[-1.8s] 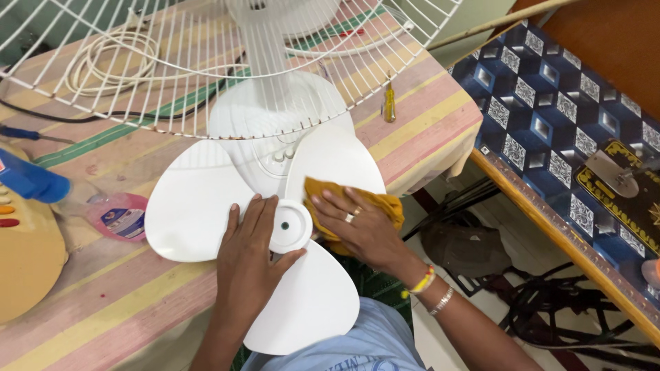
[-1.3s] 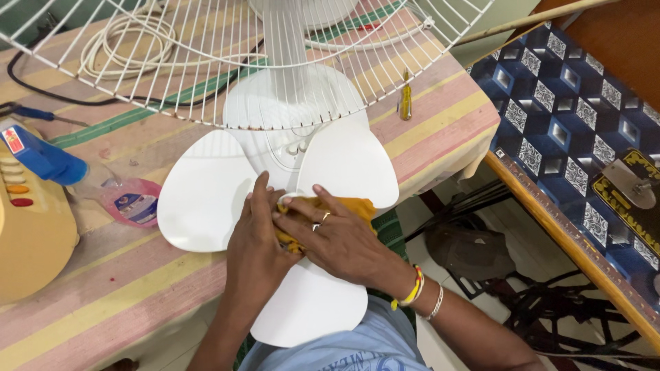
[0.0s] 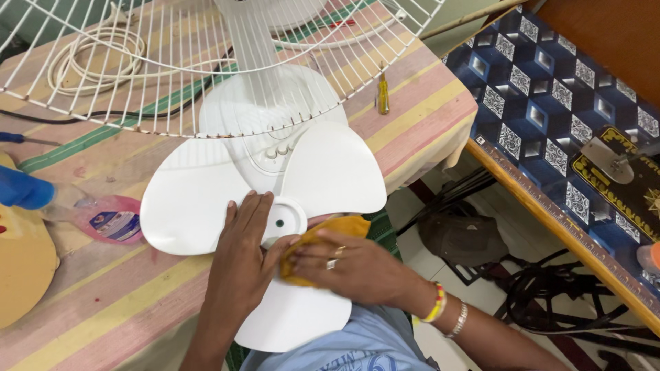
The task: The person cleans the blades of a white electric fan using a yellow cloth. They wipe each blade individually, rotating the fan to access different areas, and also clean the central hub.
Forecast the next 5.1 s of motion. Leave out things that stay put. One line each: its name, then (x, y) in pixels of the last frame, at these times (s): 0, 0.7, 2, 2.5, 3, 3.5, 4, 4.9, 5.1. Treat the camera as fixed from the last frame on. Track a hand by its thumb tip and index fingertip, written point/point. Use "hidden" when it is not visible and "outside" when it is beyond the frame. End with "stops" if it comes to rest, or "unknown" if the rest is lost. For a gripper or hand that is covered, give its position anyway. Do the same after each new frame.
white three-blade fan propeller: (279, 223) (280, 222) (340, 261) (394, 245) (297, 191) (300, 207) stops
yellow cloth: (322, 242) (320, 179) (419, 263) (478, 230) (386, 207) (390, 224) (434, 215) (435, 224) (434, 224)
pink spray bottle with blue nozzle: (80, 209) (80, 209) (80, 209) (80, 209) (80, 209) (80, 209) (80, 209) (171, 317) (193, 296)
left hand: (293, 235)/(267, 194) (301, 251)/(271, 193) (313, 276)/(336, 253) (219, 231)/(273, 210) (180, 164)/(171, 138) (192, 182)/(141, 147) (66, 234)/outside (193, 261)/(192, 254) (210, 239)/(206, 239)
right hand: (323, 280)/(296, 267) (305, 208)/(284, 169) (455, 211)/(457, 174) (493, 149)/(492, 144) (389, 135)/(386, 132) (395, 165)/(399, 147) (481, 164)/(480, 149) (490, 189)/(465, 180) (483, 192)/(456, 184)

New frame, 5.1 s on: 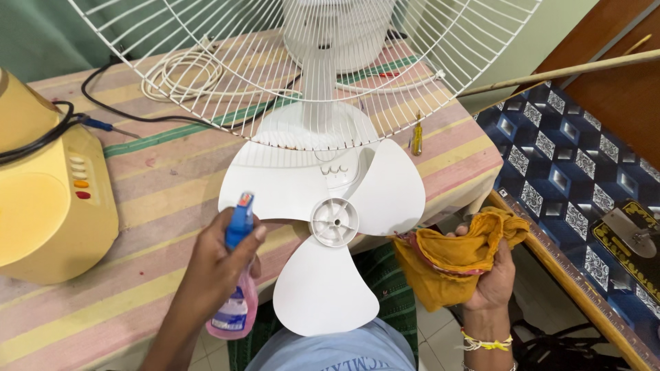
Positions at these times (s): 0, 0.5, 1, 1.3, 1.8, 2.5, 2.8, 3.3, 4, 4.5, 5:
yellow cloth: (454, 258) (448, 259) (469, 260) (468, 263) (462, 260) (460, 261) (455, 262) (438, 259) (393, 209) (409, 198) (389, 209)
pink spray bottle with blue nozzle: (235, 280) (240, 277) (339, 276) (309, 290) (264, 341) (166, 217) (176, 219) stops
left hand: (263, 230)/(257, 231) (261, 230)/(256, 233) (390, 241)/(373, 235) (343, 262)/(335, 248) (299, 317)/(287, 300) (162, 191)/(132, 178) (189, 206)/(146, 194) (320, 246)/(302, 233) (360, 245)/(339, 196) (357, 245)/(340, 198) (357, 248)/(342, 202)
right hand: (503, 234)/(478, 223) (494, 234)/(472, 222) (522, 239)/(503, 227) (517, 243)/(497, 231) (510, 240)/(490, 228) (504, 240)/(479, 225) (495, 240)/(470, 225) (471, 239)/(464, 228) (371, 223)/(378, 188) (378, 178)/(385, 158) (370, 177)/(377, 153)

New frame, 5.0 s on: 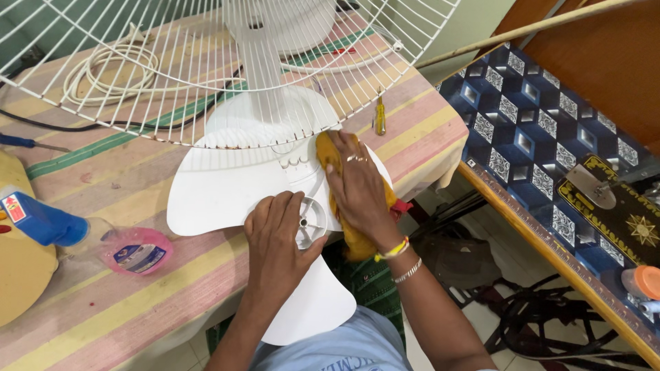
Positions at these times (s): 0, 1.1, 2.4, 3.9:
yellow cloth: (353, 196) (360, 202) (337, 184) (346, 207)
right hand: (328, 164)/(333, 137) (334, 183)/(329, 151) (331, 201)/(337, 161) (334, 236)/(336, 211)

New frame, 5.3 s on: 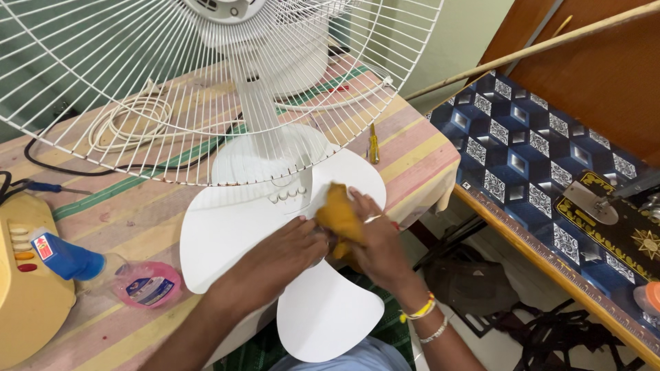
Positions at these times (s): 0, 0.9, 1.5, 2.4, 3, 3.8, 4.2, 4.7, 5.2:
white three-blade fan propeller: (312, 239) (296, 255) (297, 260) (295, 261) (297, 261) (297, 261) (297, 261) (301, 259) (309, 252)
yellow cloth: (338, 216) (317, 211) (327, 228) (327, 224) (337, 244) (354, 227) (325, 225) (357, 227) (416, 266)
left hand: (294, 260)/(317, 249) (317, 264)/(287, 229) (317, 267)/(289, 233) (317, 268)/(289, 234) (318, 267)/(290, 232) (316, 269)/(289, 233) (316, 268)/(289, 233) (317, 267)/(294, 231) (312, 275)/(332, 234)
right hand: (348, 236)/(337, 214) (310, 209)/(305, 175) (303, 193)/(303, 179) (307, 215)/(298, 200) (332, 272)/(329, 244) (323, 189)/(317, 182) (309, 245)/(294, 219) (354, 180)/(347, 177) (436, 231)/(429, 219)

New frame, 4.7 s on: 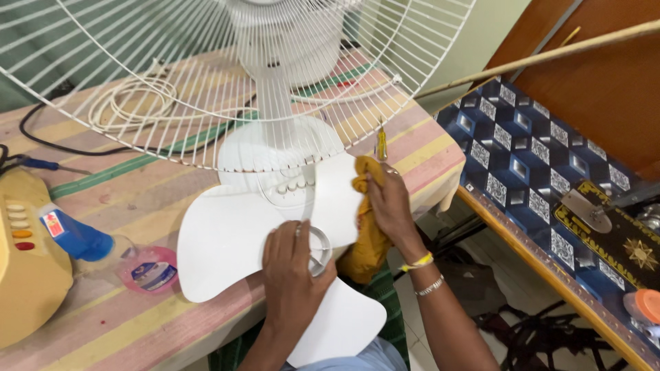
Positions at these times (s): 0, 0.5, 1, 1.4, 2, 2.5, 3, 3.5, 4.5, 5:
white three-blade fan propeller: (310, 250) (321, 243) (323, 244) (313, 247) stops
yellow cloth: (367, 222) (423, 263) (397, 210) (347, 210) (329, 227) (360, 215) (338, 218) (347, 211) (363, 231) (334, 225)
left hand: (328, 259)/(306, 222) (323, 267)/(345, 227) (317, 264)/(340, 258) (329, 275)/(298, 223) (338, 263)/(301, 226) (334, 263)/(300, 225) (336, 264)/(299, 225) (336, 265)/(301, 228) (336, 266)/(301, 226) (333, 270)/(296, 225)
right hand: (368, 175)/(360, 171) (446, 229)/(438, 218) (407, 188)/(404, 181) (341, 208)/(346, 180) (328, 220)/(310, 209) (362, 183)/(363, 178) (311, 187)/(310, 182) (324, 161)/(325, 154) (370, 211)/(373, 207) (336, 218)/(323, 209)

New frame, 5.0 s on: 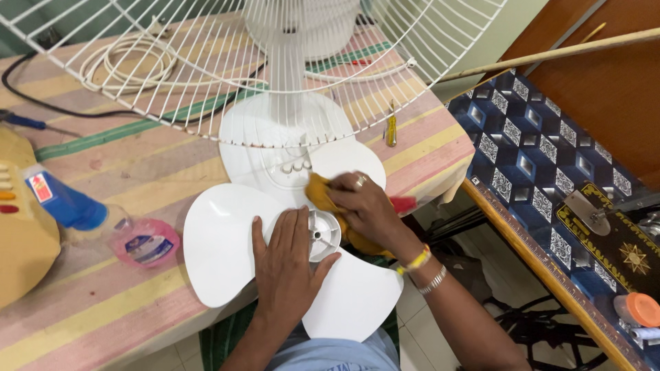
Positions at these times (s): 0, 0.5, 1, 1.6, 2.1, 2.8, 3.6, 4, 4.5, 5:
yellow cloth: (340, 211) (326, 225) (327, 225) (312, 221) (315, 223) (311, 226) (362, 221) (363, 220) (352, 242) (357, 242)
left hand: (337, 257)/(302, 208) (323, 265)/(290, 209) (324, 265)/(294, 214) (321, 263)/(292, 214) (326, 264)/(292, 216) (326, 263)/(285, 213) (323, 261)/(287, 212) (324, 263)/(291, 214) (313, 267)/(300, 219) (310, 269)/(300, 220)
right hand: (342, 204)/(331, 194) (337, 239)/(330, 225) (344, 239)/(333, 222) (327, 240)/(319, 223) (332, 237)/(319, 227) (330, 248)/(323, 234) (314, 254)/(312, 229) (315, 256)/(299, 236) (329, 271)/(309, 253) (331, 266)/(313, 245)

